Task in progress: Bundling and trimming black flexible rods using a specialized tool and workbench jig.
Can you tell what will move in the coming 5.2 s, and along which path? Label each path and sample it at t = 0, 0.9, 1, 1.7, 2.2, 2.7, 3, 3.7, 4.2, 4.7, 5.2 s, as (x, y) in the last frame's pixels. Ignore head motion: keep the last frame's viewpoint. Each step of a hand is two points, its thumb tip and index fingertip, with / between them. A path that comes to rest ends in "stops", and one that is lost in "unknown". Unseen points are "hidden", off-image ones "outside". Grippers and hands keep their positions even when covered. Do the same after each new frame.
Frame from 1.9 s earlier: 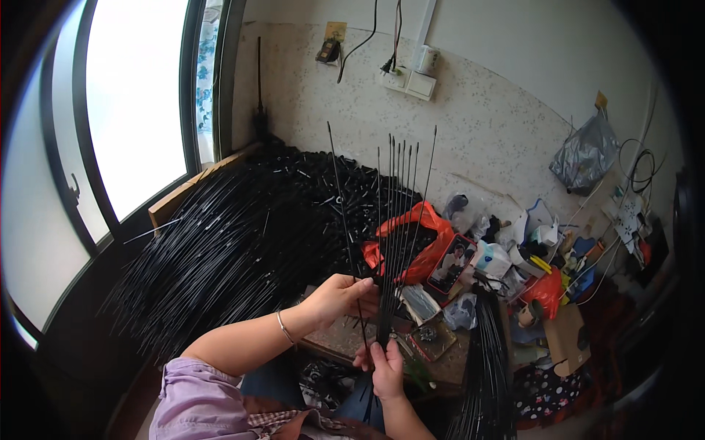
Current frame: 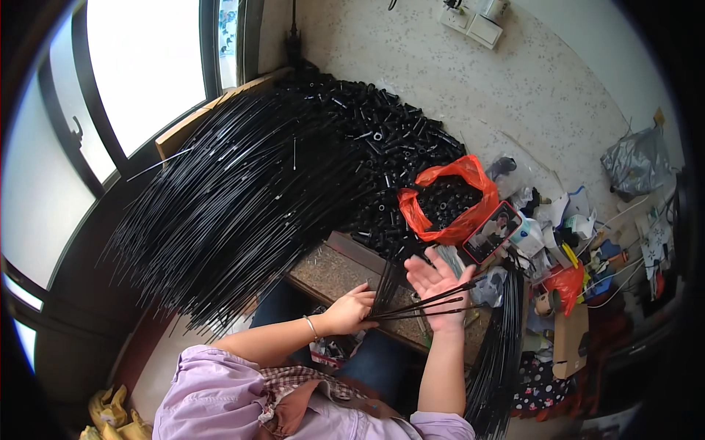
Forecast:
bundle of black umbrella ribs: (383, 302) (386, 296) (388, 296) (383, 297) (397, 287) (404, 276) (401, 275) (398, 284) (395, 286) (380, 314) (367, 316)
thin metal wire: hidden hidden hidden hidden hidden (449, 270) (445, 268) (439, 319) (434, 327) hidden hidden
left hand: (376, 328)/(387, 309) (375, 341)/(396, 331) (378, 338)/(393, 328) (377, 333)/(393, 322) (408, 336)/(419, 322) (415, 330)/(428, 323) (423, 311)/(429, 304) (423, 326)/(431, 317) (422, 341)/(432, 327) (367, 334)/(398, 297) (338, 343)/(377, 313)
right hand: (475, 267)/(433, 257) (418, 332)/(381, 321) (390, 328)/(386, 315) (385, 322)/(386, 311) (406, 331)/(406, 287) (450, 276)/(452, 275) (453, 281)/(452, 275) (451, 338)/(450, 325) (445, 333)/(446, 321) (390, 392)/(373, 377) (451, 274)/(454, 272)

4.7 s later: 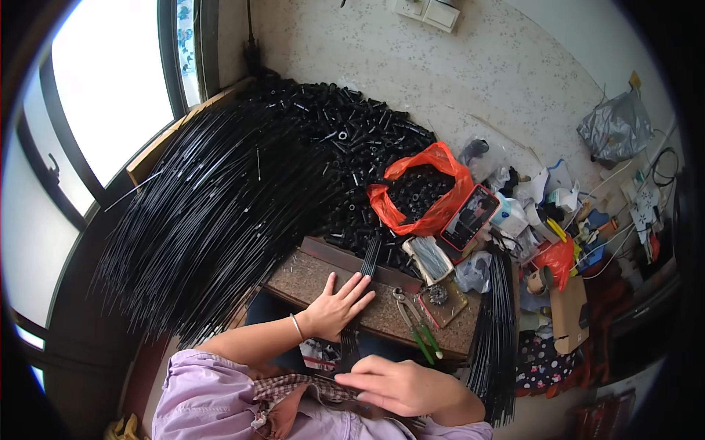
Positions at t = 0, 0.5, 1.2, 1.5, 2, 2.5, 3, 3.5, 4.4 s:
bundle of black umbrella ribs: (354, 313) (345, 317) (339, 320) stops
thin metal wire: hidden (423, 260) (372, 265) (371, 260) (373, 265) (372, 262) (386, 264) (381, 271) hidden
left hand: (349, 334)/(373, 293) (321, 346)/(355, 312) (330, 344)/(353, 311) unknown
right hand: (369, 390)/(348, 377) (426, 262)/(428, 260) (382, 269)/(379, 265) (381, 266)/(377, 262) (384, 268)/(380, 266) (380, 267)/(377, 263) (400, 272)/(395, 266) (394, 278)/(390, 273) (429, 261)/(433, 261)

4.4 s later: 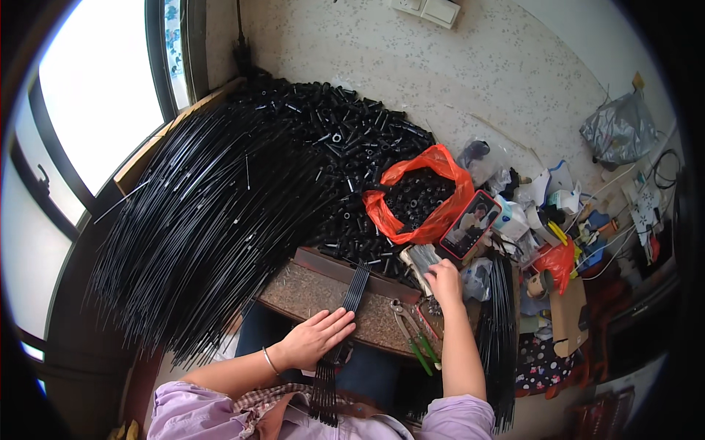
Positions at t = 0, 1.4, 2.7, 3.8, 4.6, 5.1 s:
bundle of black umbrella ribs: (338, 335) (340, 340) (337, 348) (428, 325) (345, 368) (346, 364)
long black plastic runner: hidden hidden hidden hidden (363, 201) (362, 251)
left hand: (332, 354)/(354, 323) (326, 360)/(351, 331) (341, 381)/(352, 337) (374, 385)/(401, 371) (377, 222)/(366, 194) (363, 256)/(359, 246)
right hand: (429, 270)/(433, 270) (396, 290)/(389, 283) (357, 390)/(342, 368) (480, 306)/(461, 295) (369, 326)/(359, 323) (368, 323)/(361, 320)

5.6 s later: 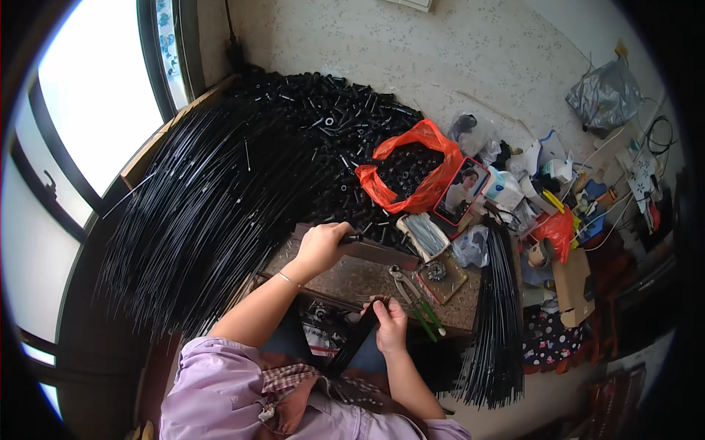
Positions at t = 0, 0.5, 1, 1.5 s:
bundle of black umbrella ribs: (348, 350) (332, 358) stops
long black plastic runner: (350, 238) (312, 265) (302, 292) (303, 289)
left hand: (347, 246)/(345, 238) (333, 260)/(333, 263) (324, 303)/(332, 293) (327, 302)/(330, 293)
right hand: (374, 302)/(370, 299) (345, 308)/(343, 305) (345, 307)/(351, 301) (344, 306)/(350, 301)

